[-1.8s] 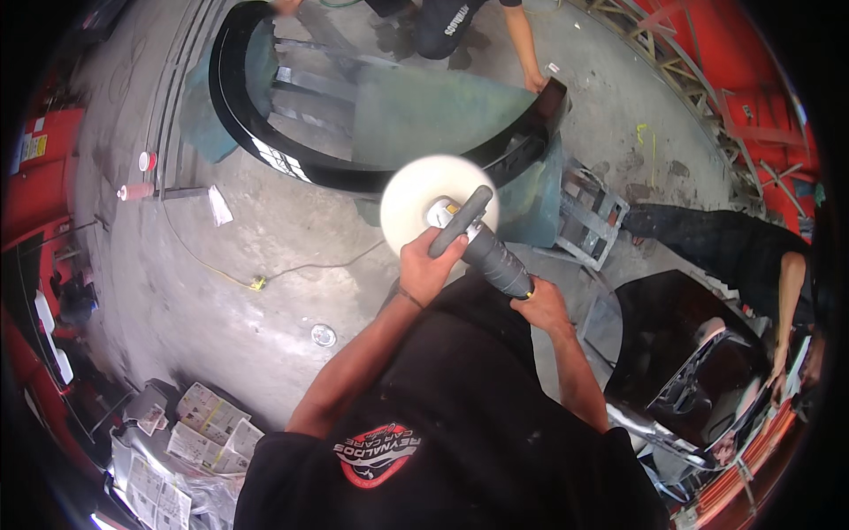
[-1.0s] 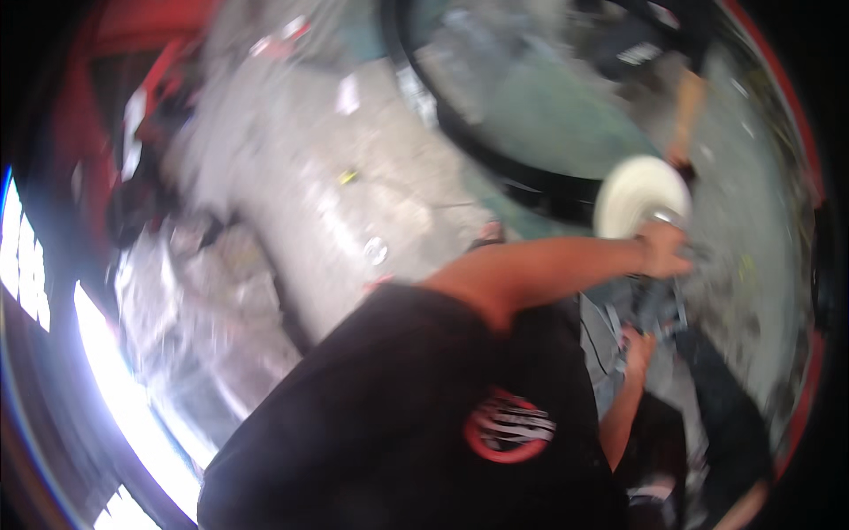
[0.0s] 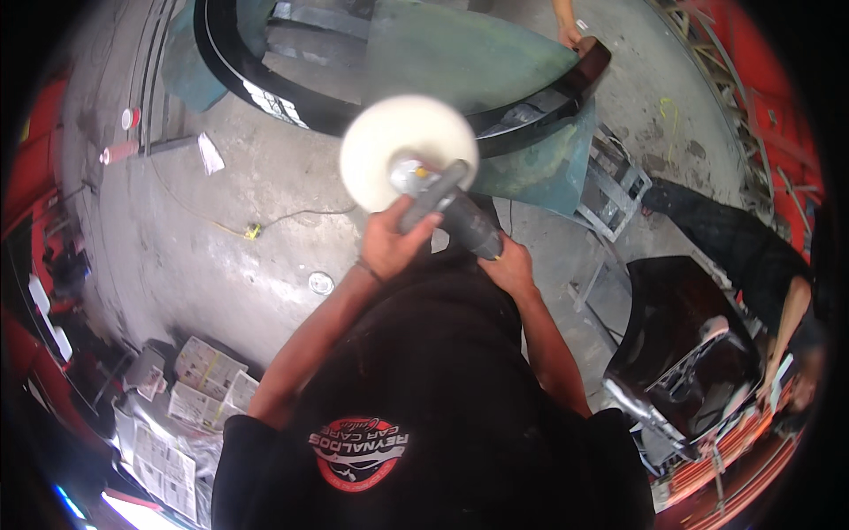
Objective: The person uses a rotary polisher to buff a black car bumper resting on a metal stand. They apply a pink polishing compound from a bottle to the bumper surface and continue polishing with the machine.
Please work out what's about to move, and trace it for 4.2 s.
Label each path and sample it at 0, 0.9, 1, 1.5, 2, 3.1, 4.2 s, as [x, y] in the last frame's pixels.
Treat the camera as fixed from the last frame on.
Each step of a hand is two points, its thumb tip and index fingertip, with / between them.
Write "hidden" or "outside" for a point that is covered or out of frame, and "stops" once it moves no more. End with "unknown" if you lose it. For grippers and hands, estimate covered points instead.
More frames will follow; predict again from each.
rotary polisher with white pad: [435, 189] [536, 167] [551, 160] [515, 151] [460, 144] [450, 185] [562, 145]
left hand: [435, 219]/[424, 211] [563, 172]/[542, 158] [581, 161]/[560, 148] [538, 153]/[517, 142] [469, 148]/[449, 145] [450, 176]/[435, 185] [592, 134]/[562, 145]
right hand: [483, 259]/[493, 237] [534, 265]/[538, 259] [541, 256]/[545, 250] [526, 244]/[533, 245] [499, 241]/[509, 236] [514, 270]/[521, 261] [598, 251]/[598, 242]

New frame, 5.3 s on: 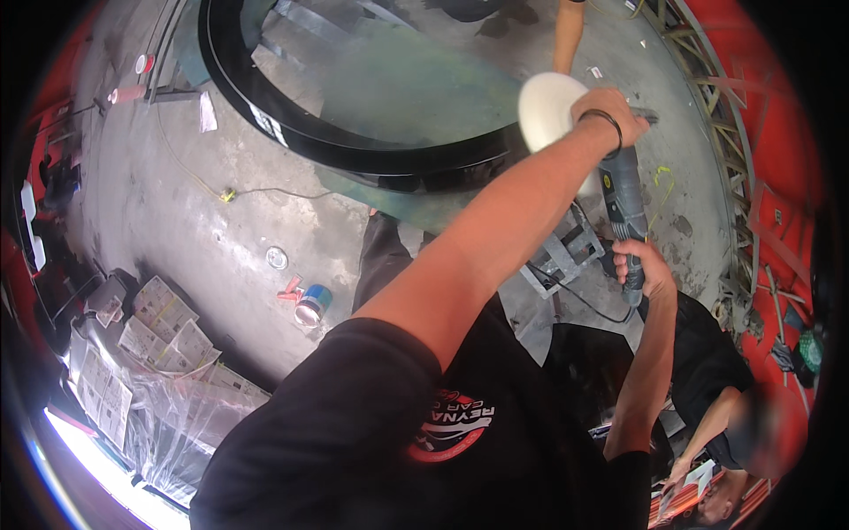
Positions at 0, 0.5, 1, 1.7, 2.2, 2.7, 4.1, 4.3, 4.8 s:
rotary polisher with white pad: [610, 159] [540, 212] [435, 245] [457, 232] [550, 196] [506, 215] [316, 193] [363, 211] [363, 208]
left hand: [642, 123]/[610, 118] [577, 216]/[550, 202] [453, 255]/[433, 243] [477, 241]/[451, 235] [583, 198]/[557, 185] [521, 223]/[497, 222] [294, 194]/[296, 201] [344, 221]/[340, 221] [345, 224]/[341, 222]
right hand: [618, 245]/[617, 244] [535, 311]/[540, 308] [445, 338]/[455, 337] [456, 333]/[466, 331] [545, 309]/[550, 309] [522, 328]/[528, 324] [363, 267]/[380, 253] [390, 295]/[407, 282] [389, 290]/[406, 278]

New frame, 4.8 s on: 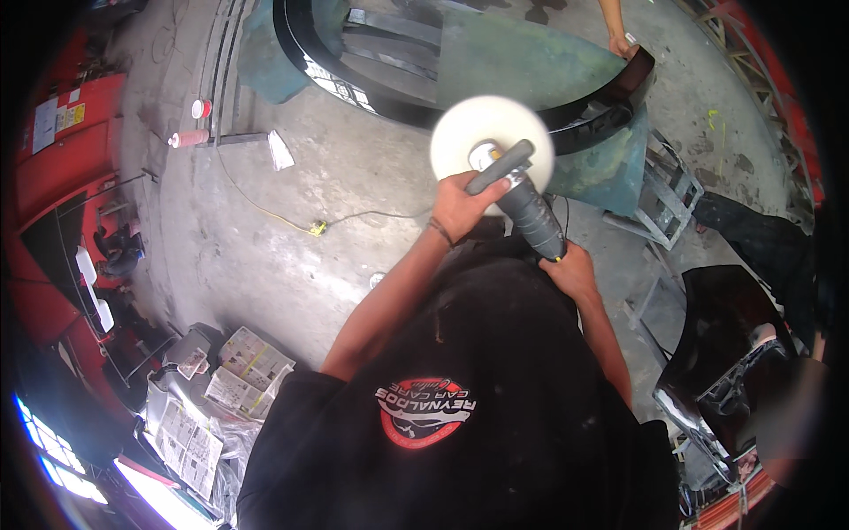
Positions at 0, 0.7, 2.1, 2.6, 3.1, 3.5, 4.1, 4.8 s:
rotary polisher with white pad: [507, 175] [389, 151] [496, 189] [604, 174] [619, 154] [504, 174] [526, 170] [659, 110]
left hand: [505, 183]/[491, 190] [365, 148]/[363, 166] [499, 188]/[481, 200] [632, 175]/[606, 172] [649, 153]/[624, 150] [504, 171]/[489, 178] [533, 165]/[515, 178] [680, 90]/[656, 95]
right hand: [544, 260]/[554, 247] [460, 197]/[466, 184] [541, 267]/[551, 253] [612, 269]/[618, 267] [634, 252]/[639, 251] [560, 248]/[565, 233] [579, 249]/[583, 233] [699, 202]/[702, 203]

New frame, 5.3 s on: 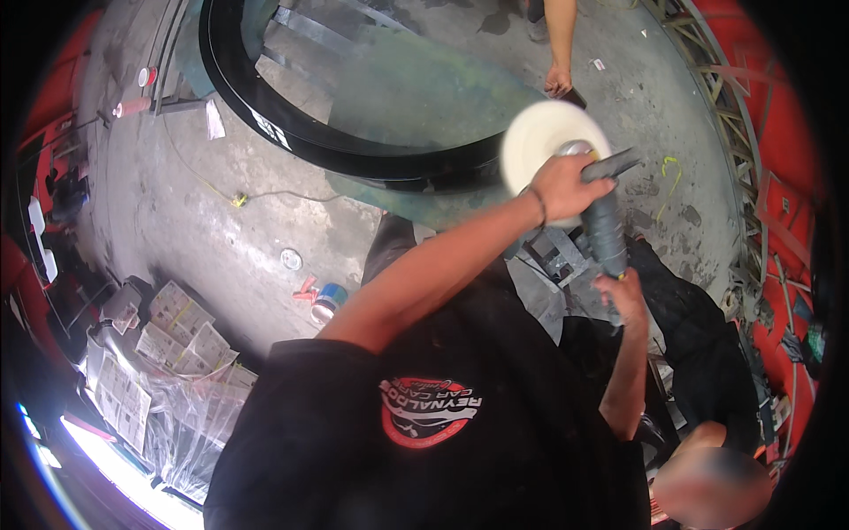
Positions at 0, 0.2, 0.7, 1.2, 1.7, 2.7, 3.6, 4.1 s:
rotary polisher with white pad: [580, 179] [521, 209] [507, 216] [581, 187] [483, 225] [459, 213] [528, 186] [384, 222]
left hand: [608, 188]/[593, 175] [537, 229]/[527, 219] [513, 238]/[504, 230] [606, 203]/[591, 192] [492, 247]/[485, 235] [479, 230]/[483, 206] [570, 185]/[568, 151] [389, 246]/[396, 224]
right hand: [595, 282]/[600, 280] [545, 305]/[553, 296] [529, 308]/[538, 294] [577, 289]/[582, 289] [466, 318]/[473, 317] [395, 291]/[399, 299] [464, 250]/[466, 260] [332, 281]/[337, 288]

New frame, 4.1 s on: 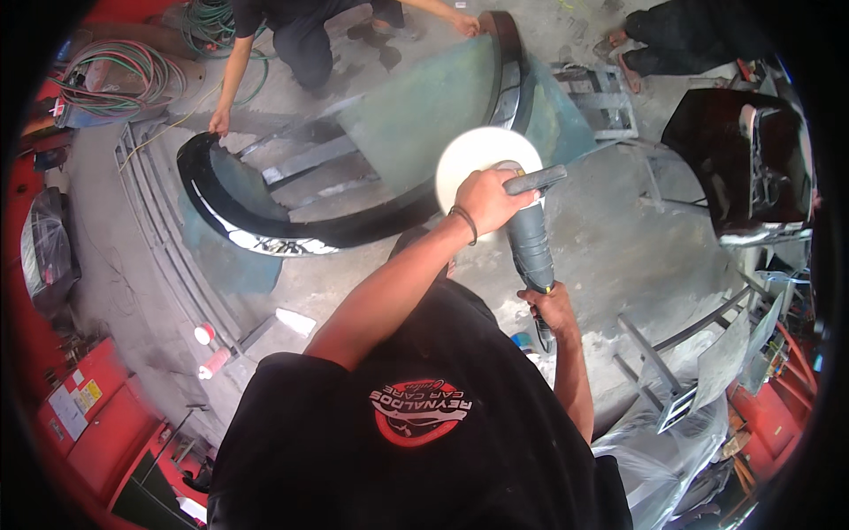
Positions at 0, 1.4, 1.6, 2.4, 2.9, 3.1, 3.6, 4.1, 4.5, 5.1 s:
rotary polisher with white pad: [511, 199] [516, 196] [492, 222] [352, 284] [295, 280] [318, 287] [389, 273] [477, 211] [469, 219] [321, 270]
left hand: [535, 194]/[520, 183] [540, 202]/[520, 191] [512, 239]/[491, 227] [344, 307]/[340, 298] [284, 301]/[283, 296] [308, 309]/[306, 300] [393, 300]/[379, 291] [498, 227]/[479, 217] [485, 242]/[473, 223] [307, 301]/[307, 287]
right hand: [521, 292]/[531, 294] [526, 288]/[529, 289] [498, 308]/[502, 308] [380, 348]/[389, 336] [330, 337]/[340, 324] [343, 345]/[354, 331] [388, 344]/[397, 337] [479, 294]/[484, 294] [467, 302]/[470, 302] [347, 340]/[359, 328]

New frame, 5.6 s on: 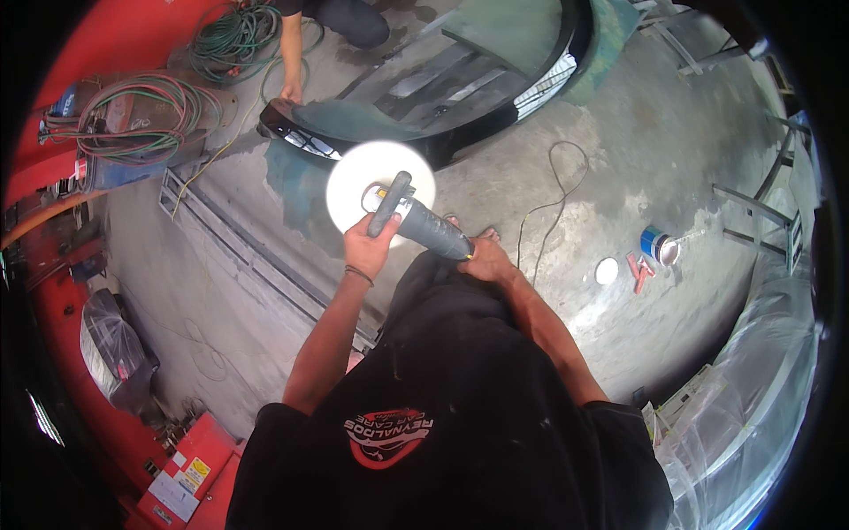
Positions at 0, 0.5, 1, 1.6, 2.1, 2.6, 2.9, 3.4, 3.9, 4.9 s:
rotary polisher with white pad: [401, 209] [539, 167] [533, 160] [442, 192] [574, 123] [602, 97] [549, 159] [427, 223] [514, 181] [415, 213]
left hand: [397, 218]/[395, 219] [553, 156]/[536, 151] [541, 136]/[525, 141] [438, 175]/[432, 183] [579, 103]/[567, 105] [620, 82]/[600, 82] [570, 151]/[554, 155] [427, 220]/[420, 224] [538, 187]/[516, 184] [418, 224]/[406, 219]
right hand: [463, 267]/[465, 249] [569, 254]/[575, 254] [572, 245]/[577, 248] [502, 267]/[512, 263] [617, 209]/[624, 213] [648, 183]/[653, 188] [593, 249]/[596, 245] [485, 291]/[489, 277] [533, 277]/[539, 276] [434, 297]/[444, 294]

